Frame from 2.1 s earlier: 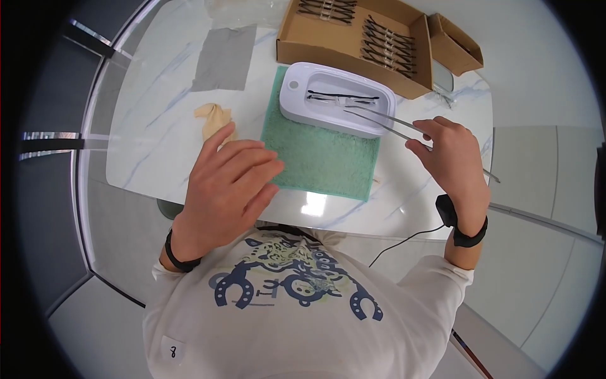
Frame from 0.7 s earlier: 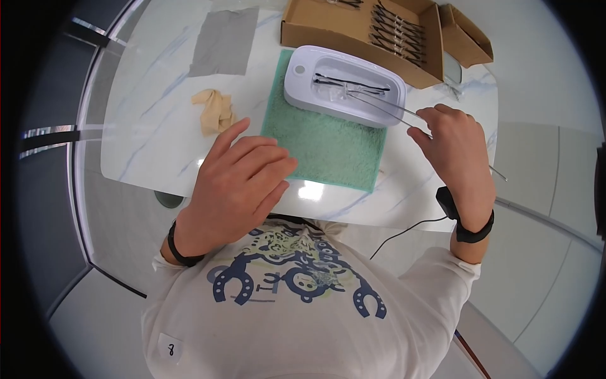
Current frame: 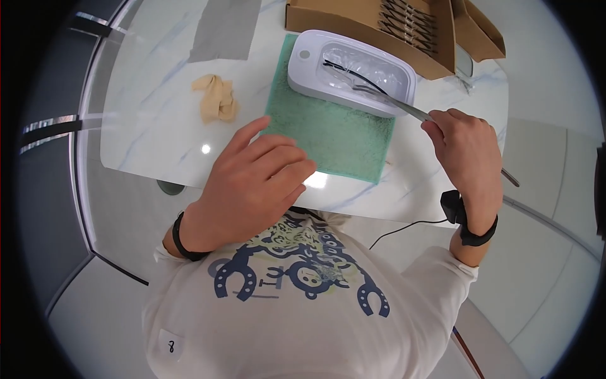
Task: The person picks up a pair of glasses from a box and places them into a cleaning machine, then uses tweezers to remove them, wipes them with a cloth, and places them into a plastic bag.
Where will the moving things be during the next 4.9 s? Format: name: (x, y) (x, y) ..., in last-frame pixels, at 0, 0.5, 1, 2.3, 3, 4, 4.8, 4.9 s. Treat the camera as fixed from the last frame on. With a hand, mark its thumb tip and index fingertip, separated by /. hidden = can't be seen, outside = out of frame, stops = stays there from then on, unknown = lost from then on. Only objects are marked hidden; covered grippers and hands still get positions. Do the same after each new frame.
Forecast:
black-armed eyeglasses: (355, 79) (348, 76) hidden (360, 79) (367, 80) (366, 81) (366, 83) (375, 80)
long metal tweezers: (431, 120) (431, 122) hidden (427, 132) (430, 131) (432, 135) (429, 135) (435, 133)
left hand: (294, 183)/(306, 167) (296, 192)/(310, 174) (294, 191)/(304, 176) (317, 217)/(324, 209) (308, 214)/(323, 201) (295, 113)/(317, 75) (300, 107)/(308, 81) (296, 122)/(305, 99)

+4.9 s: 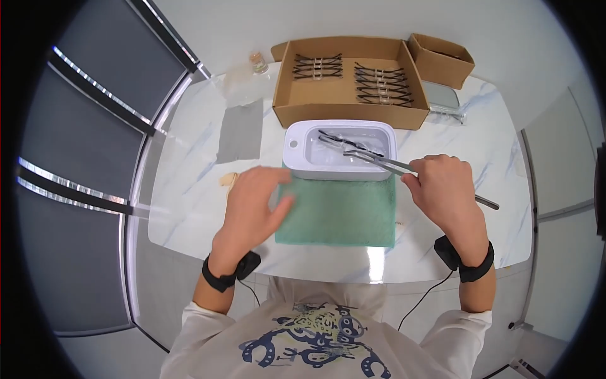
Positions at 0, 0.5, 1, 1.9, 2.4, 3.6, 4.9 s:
long metal tweezers: (419, 172) (423, 179) (422, 182) (424, 184) (424, 182) (422, 182) (450, 209)
left hand: (286, 198)/(287, 177) (295, 238)/(295, 222) (306, 249)/(310, 235) (313, 254)/(317, 240) (312, 254)/(317, 240) (303, 251)/(307, 235) (300, 249)/(303, 235)
right hand: (408, 180)/(420, 182) (410, 182)/(423, 189) (413, 186)/(422, 193) (410, 191)/(422, 193) (417, 189)/(422, 194) (413, 190)/(423, 182) (448, 221)/(456, 219)

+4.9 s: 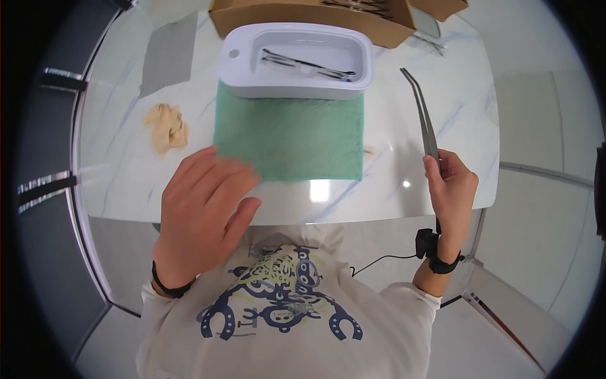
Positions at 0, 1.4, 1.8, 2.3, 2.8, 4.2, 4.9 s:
long metal tweezers: (430, 145) (369, 142) (377, 126) stops
beige wiping cloth: (167, 128) (167, 128) (168, 125) (177, 137) (276, 192) (228, 167) (228, 164)
left hand: (249, 200)/(251, 180) (123, 173)/(114, 162) (156, 142)/(146, 139) (147, 153)/(146, 147) (232, 199)/(237, 190) (215, 186)/(215, 170) (208, 186)/(201, 173)
right hand: (428, 158)/(435, 156) (384, 119)/(400, 128) (401, 128)/(415, 126) (365, 164)/(380, 139) (286, 208)/(289, 178) (363, 81)/(369, 80) (313, 62)/(322, 58)

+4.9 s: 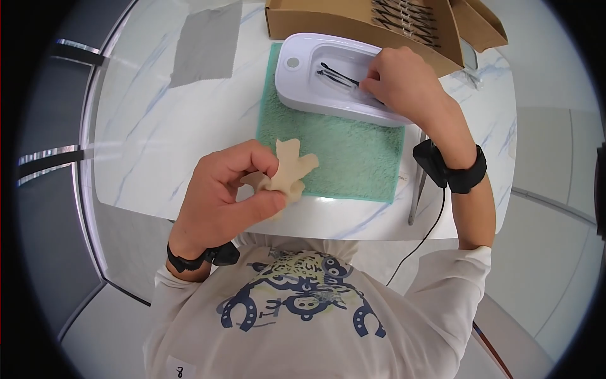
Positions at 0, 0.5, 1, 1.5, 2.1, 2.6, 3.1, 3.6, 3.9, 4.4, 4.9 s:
long metal tweezers: (420, 161) (420, 161) (420, 161) (437, 151) (472, 168) (469, 148) (466, 137) (457, 124) (450, 116) (466, 136) (467, 128)
beige wiping cloth: (287, 172) (270, 184) (260, 187) (283, 202) (269, 180) (261, 176) (267, 171) (269, 173) (270, 176) (272, 180) (271, 181)
left hand: (279, 198)/(273, 184) (272, 212)/(261, 199) (253, 216)/(244, 200) (261, 231)/(254, 214) (262, 216)/(251, 201) (255, 212)/(245, 197) (256, 209)/(245, 194) (260, 211)/(248, 196) (260, 214)/(246, 200) (260, 218)/(250, 204) (261, 220)/(251, 207)
right hand: (370, 82)/(377, 78) (396, 100)/(399, 98) (451, 154)/(460, 159) (433, 167)/(443, 170) (476, 187)/(478, 176) (473, 163)/(480, 134) (467, 157)/(474, 128) (467, 142)/(469, 113) (461, 134)/(464, 106) (475, 151)/(478, 121) (476, 145)/(482, 117)

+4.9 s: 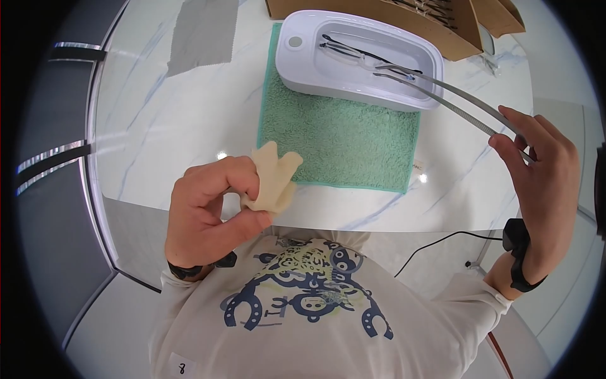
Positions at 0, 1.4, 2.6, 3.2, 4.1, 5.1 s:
black-armed eyeglasses: (369, 58) (388, 46) (398, 57) (406, 64) (421, 63) (431, 69)
long metal tweezers: (494, 123) (498, 126) (492, 156) (496, 165) (503, 166) (503, 172)
beige wiping cloth: (275, 178) (272, 210) (276, 210) (275, 209) (281, 208) (283, 210)
left hand: (266, 218)/(254, 206) (265, 247)/(253, 237) (264, 246)/(251, 236) (263, 242)/(253, 232) (269, 242)/(260, 232) (272, 243)/(263, 234)
right hand: (498, 139)/(506, 110) (505, 141)/(516, 136) (494, 176)/(507, 167) (497, 184)/(514, 174) (505, 186)/(520, 177) (498, 194)/(516, 186)

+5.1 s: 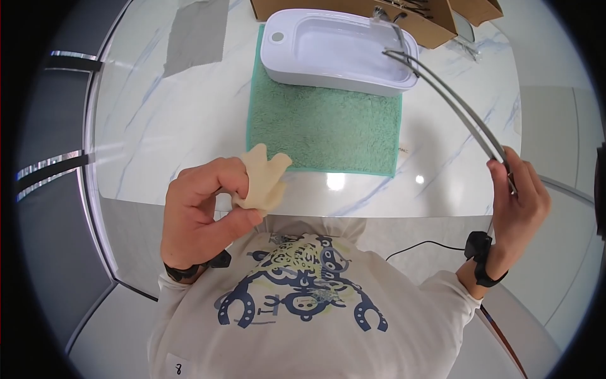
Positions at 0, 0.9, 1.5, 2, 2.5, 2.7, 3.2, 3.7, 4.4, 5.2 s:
black-armed eyeglasses: (400, 45) (408, 46) (328, 130) (332, 134) (338, 124) (329, 144) (338, 126) (324, 141) (337, 130) (337, 130)
long metal tweezers: (487, 136) (498, 150) (425, 187) (427, 187) (425, 185) (419, 193) (428, 184) (419, 196) (450, 192) (472, 156)
beige wiping cloth: (263, 179) (252, 180) (138, 190) (152, 179) (162, 174) (156, 176) (150, 176) (154, 171) (148, 177) (164, 178)
left hand: (254, 214)/(243, 202) (241, 212)/(226, 200) (108, 219)/(109, 196) (120, 210)/(121, 191) (121, 199)/(122, 183) (116, 203)/(118, 185) (111, 201)/(113, 180) (113, 198)/(115, 178) (119, 195)/(118, 177) (133, 194)/(128, 181)
right hand: (485, 160)/(502, 150) (497, 179)/(515, 168) (425, 197)/(442, 186) (423, 199)/(434, 185) (424, 201)/(436, 187) (425, 202)/(437, 187) (422, 201)/(435, 185) (424, 204)/(437, 188) (449, 208)/(464, 193) (474, 163)/(477, 162)

